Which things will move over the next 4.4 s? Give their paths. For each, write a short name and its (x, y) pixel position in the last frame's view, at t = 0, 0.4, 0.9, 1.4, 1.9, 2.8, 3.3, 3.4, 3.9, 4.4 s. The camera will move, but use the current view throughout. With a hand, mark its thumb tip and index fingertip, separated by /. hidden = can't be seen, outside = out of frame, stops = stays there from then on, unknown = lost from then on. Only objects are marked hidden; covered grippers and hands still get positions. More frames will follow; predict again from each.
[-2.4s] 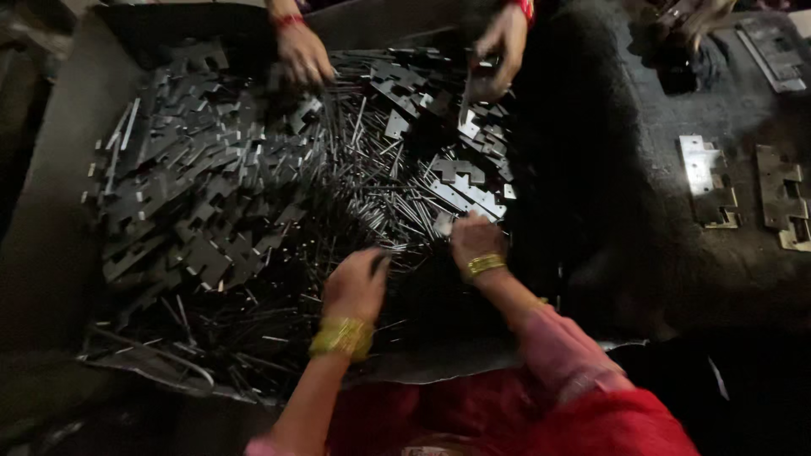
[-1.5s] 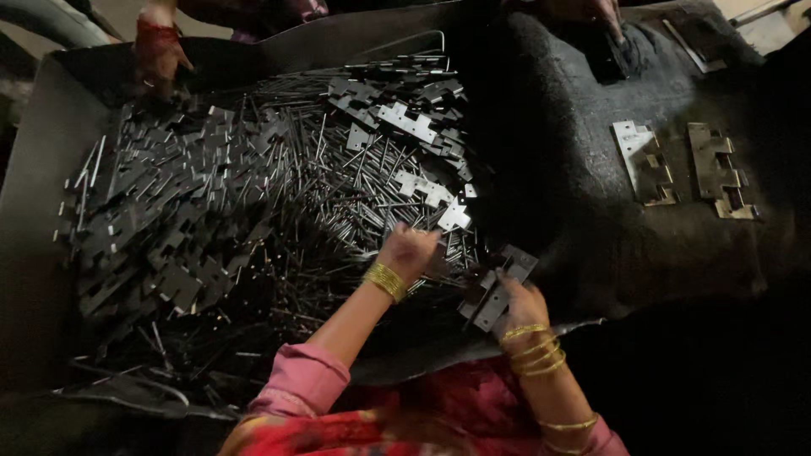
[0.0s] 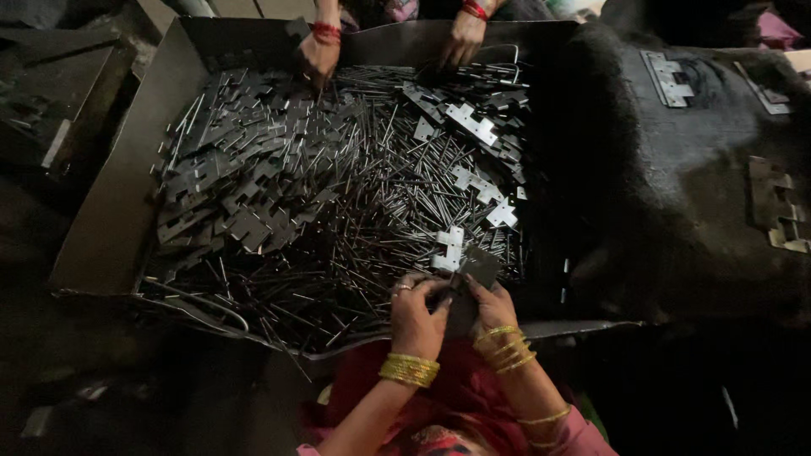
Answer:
notched steel hinge leaf: (471, 281) (446, 304) (592, 202) (714, 197) (714, 197) hidden hidden hidden hidden hidden
notched steel hinge leaf: (444, 294) (436, 299) (605, 200) (730, 196) (730, 196) hidden hidden hidden hidden hidden
notched steel hinge leaf: hidden hidden (291, 207) (473, 254) (507, 253) (495, 276) (437, 295) (419, 302) (614, 201) (703, 174)
notched steel hinge leaf: (450, 248) (450, 248) (450, 248) (450, 248) (450, 248) (468, 274) (424, 288) (414, 294) (631, 200) (719, 179)
notched steel hinge leaf: hidden hidden hidden hidden hidden hidden hidden hidden (235, 231) (383, 201)
left hand: (446, 306)/(438, 287) (407, 313)/(419, 293) (276, 224)/(265, 211) (468, 243)/(453, 212) (442, 269)/(422, 260) (473, 279)/(469, 268) (410, 298)/(415, 282) (400, 295)/(408, 281) (268, 251)/(267, 251) (370, 229)/(366, 246)
right hand: (469, 275)/(465, 269) (462, 284)/(465, 246) (601, 217)/(606, 212) (494, 277)/(491, 231) (523, 255)/(528, 260) (524, 258)/(497, 263) (456, 277)/(454, 241) (443, 309)/(431, 290) (631, 218)/(659, 199) (509, 242)/(509, 257)

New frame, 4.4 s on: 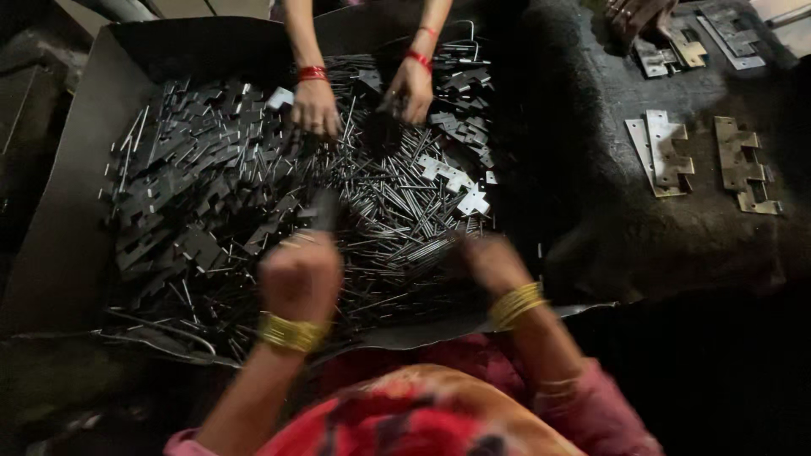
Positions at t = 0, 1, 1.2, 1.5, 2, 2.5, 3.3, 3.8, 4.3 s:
notched steel hinge leaf: (324, 215) (521, 203) (500, 252) (479, 258) (482, 272) (462, 275) (356, 323) (570, 196) (643, 169)
notched steel hinge leaf: (473, 201) (456, 196) (456, 204) (431, 238) (436, 256) (434, 244) (374, 302) (585, 198) (663, 172)
left hand: (314, 246)/(313, 264) (455, 210)/(443, 202) (453, 217)/(442, 218) (412, 256)/(410, 259) (408, 268)/(406, 255) (415, 257)/(411, 244) (329, 279)/(346, 266) (209, 271)/(193, 277) (350, 275)/(343, 303)
right hand: (463, 238)/(467, 252) (529, 194)/(519, 195) (499, 250)/(494, 248) (479, 251)/(473, 251) (484, 263)/(481, 261) (460, 264)/(452, 272) (403, 312)/(391, 297) (593, 217)/(591, 204) (468, 279)/(461, 265)

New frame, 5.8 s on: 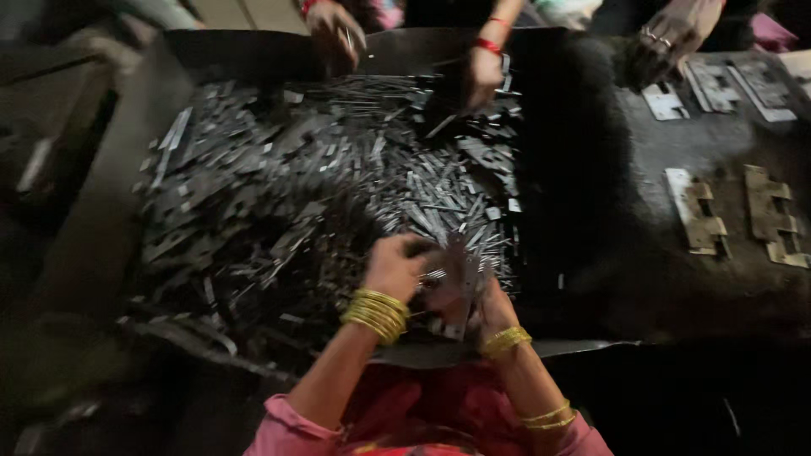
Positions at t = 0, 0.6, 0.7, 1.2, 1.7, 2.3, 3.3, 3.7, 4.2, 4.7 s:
notched steel hinge leaf: (461, 289) (398, 313) (395, 320) (597, 253) (743, 169) (735, 186) stops
notched steel hinge leaf: (433, 263) (382, 311) (386, 316) (617, 256) (759, 175) (752, 188) stops
notched steel hinge leaf: hidden hidden hidden (318, 234) (421, 301) (494, 222) (567, 334) (560, 313) (507, 307) (498, 303)
notched steel hinge leaf: hidden hidden hidden hidden hidden hidden (495, 221) (442, 269) (442, 280) (448, 269)
left hand: (439, 255)/(439, 244) (380, 326)/(382, 307) (376, 325)/(379, 306) (303, 246)/(298, 238) (405, 286)/(406, 272) (372, 312)/(378, 302) (475, 220)/(469, 229) (446, 284)/(447, 288) (415, 276)/(418, 261) (426, 267)/(427, 249)
right hand: (480, 264)/(447, 275) (418, 296)/(422, 258) (423, 310)/(416, 278) (611, 288)/(616, 274) (654, 198)/(710, 167) (475, 231)/(490, 235) (581, 322)/(567, 311) (567, 292)/(555, 281) (511, 297)/(498, 285) (493, 293)/(487, 285)

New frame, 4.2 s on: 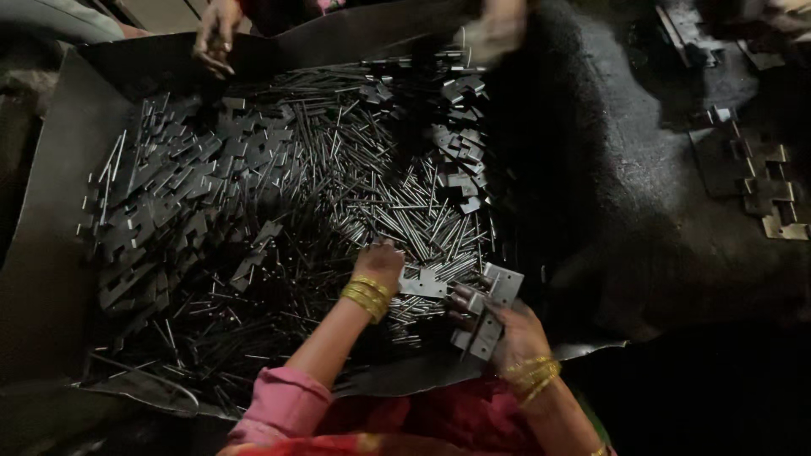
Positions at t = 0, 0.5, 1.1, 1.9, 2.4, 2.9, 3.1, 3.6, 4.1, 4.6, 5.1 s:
notched steel hinge leaf: (488, 310) (478, 307) (397, 312) (446, 318) (424, 319) (536, 233) (702, 168) (697, 189) hidden hidden hidden
notched steel hinge leaf: (423, 282) (420, 278) (346, 338) (445, 309) (431, 313) (555, 232) (724, 171) (742, 185) (742, 185) hidden hidden
notched steel hinge leaf: hidden hidden hidden (202, 228) (203, 214) (277, 249) (330, 264) (448, 299) (486, 246) (655, 401) (632, 416)
notched steel hinge leaf: hidden hidden hidden hidden hidden hidden (267, 273) (306, 273) stops
left hand: (398, 280)/(399, 264) (401, 276)/(399, 256) (365, 339)/(368, 328) (230, 261)/(218, 219) (207, 238)/(208, 255) (315, 281)/(311, 280) (335, 277)/(333, 283) (391, 372)/(402, 357) (402, 339)/(406, 320) (553, 252)/(524, 242) (459, 257)/(447, 242)
right hand: (492, 298)/(479, 285) (473, 295)/(468, 286) (400, 293)/(406, 270) (478, 338)/(475, 319) (450, 340)/(453, 321) (557, 277)/(567, 257) (685, 185)/(740, 181) (445, 293)/(436, 283) (472, 251)/(474, 251) (685, 377)/(653, 359) (651, 402)/(629, 377)

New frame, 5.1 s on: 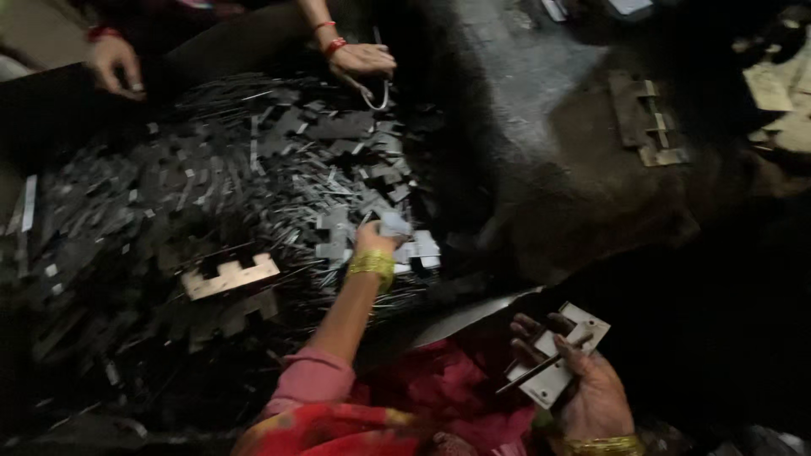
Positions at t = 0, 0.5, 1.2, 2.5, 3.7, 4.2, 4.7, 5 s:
notched steel hinge leaf: (558, 355) (445, 304) (392, 300) (561, 157) stops
notched steel hinge leaf: (390, 225) (340, 230) (373, 298) (581, 154) stops
notched steel hinge leaf: (231, 275) (231, 275) (231, 275) (258, 276) (421, 250) (427, 253) (395, 285) (349, 334)
notched steel hinge leaf: hidden hidden hidden hidden hidden (334, 250) (348, 302) (338, 324)
left hand: (399, 237)/(388, 224) (343, 245)/(342, 234) (365, 321)/(365, 294) (249, 283)/(246, 287) (354, 252)/(353, 242) (349, 257)/(343, 249) (374, 307)/(356, 285) (341, 331)/(342, 311)
right hand: (566, 338)/(549, 319) (435, 285)/(424, 279) (391, 283)/(418, 246) (292, 284)/(270, 248) (439, 254)/(440, 254) (443, 250)/(434, 234) (401, 269)/(398, 263) (384, 303)/(378, 272)

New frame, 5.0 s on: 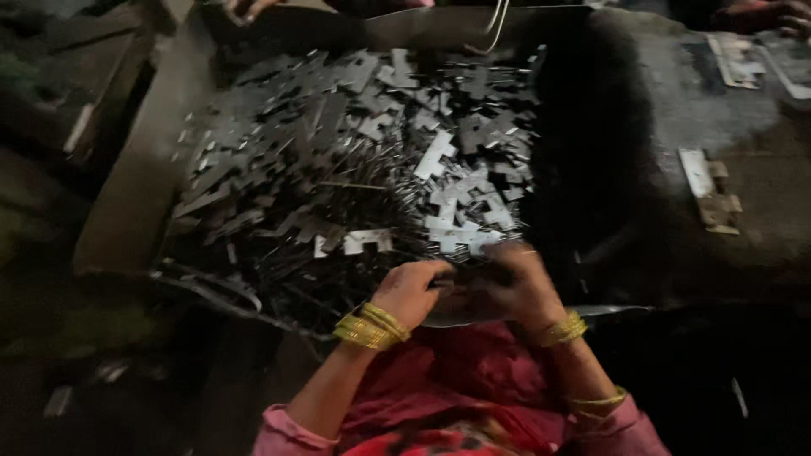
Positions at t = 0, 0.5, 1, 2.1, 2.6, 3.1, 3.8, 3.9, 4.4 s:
notched steel hinge leaf: (466, 289) (810, 178) (775, 181) stops
notched steel hinge leaf: (456, 277) outside (793, 183) stops
notched steel hinge leaf: hidden (397, 197) (523, 259) (528, 274) (492, 266) (515, 263) (785, 137) (743, 121) (721, 130)
notched steel hinge leaf: hidden hidden hidden (472, 226) (455, 270) (523, 255) (807, 136) (765, 122) (737, 129)
notched steel hinge leaf: hidden hidden hidden hidden hidden hidden (476, 205) (463, 197) (529, 194)
left hand: (443, 289)/(446, 272) (391, 219)/(388, 222) (503, 319)/(516, 294) (447, 232)/(444, 229) (467, 280)/(456, 262) (474, 233)/(483, 223) (461, 210)/(458, 202) (454, 202)/(450, 198) (464, 220)/(461, 211)
right hand: (484, 278)/(487, 248) outside (531, 255)/(512, 246) (528, 257)/(523, 258) (489, 264)/(487, 263) (535, 279)/(542, 260) (790, 158)/outside (775, 139)/outside (513, 208)/(505, 202)

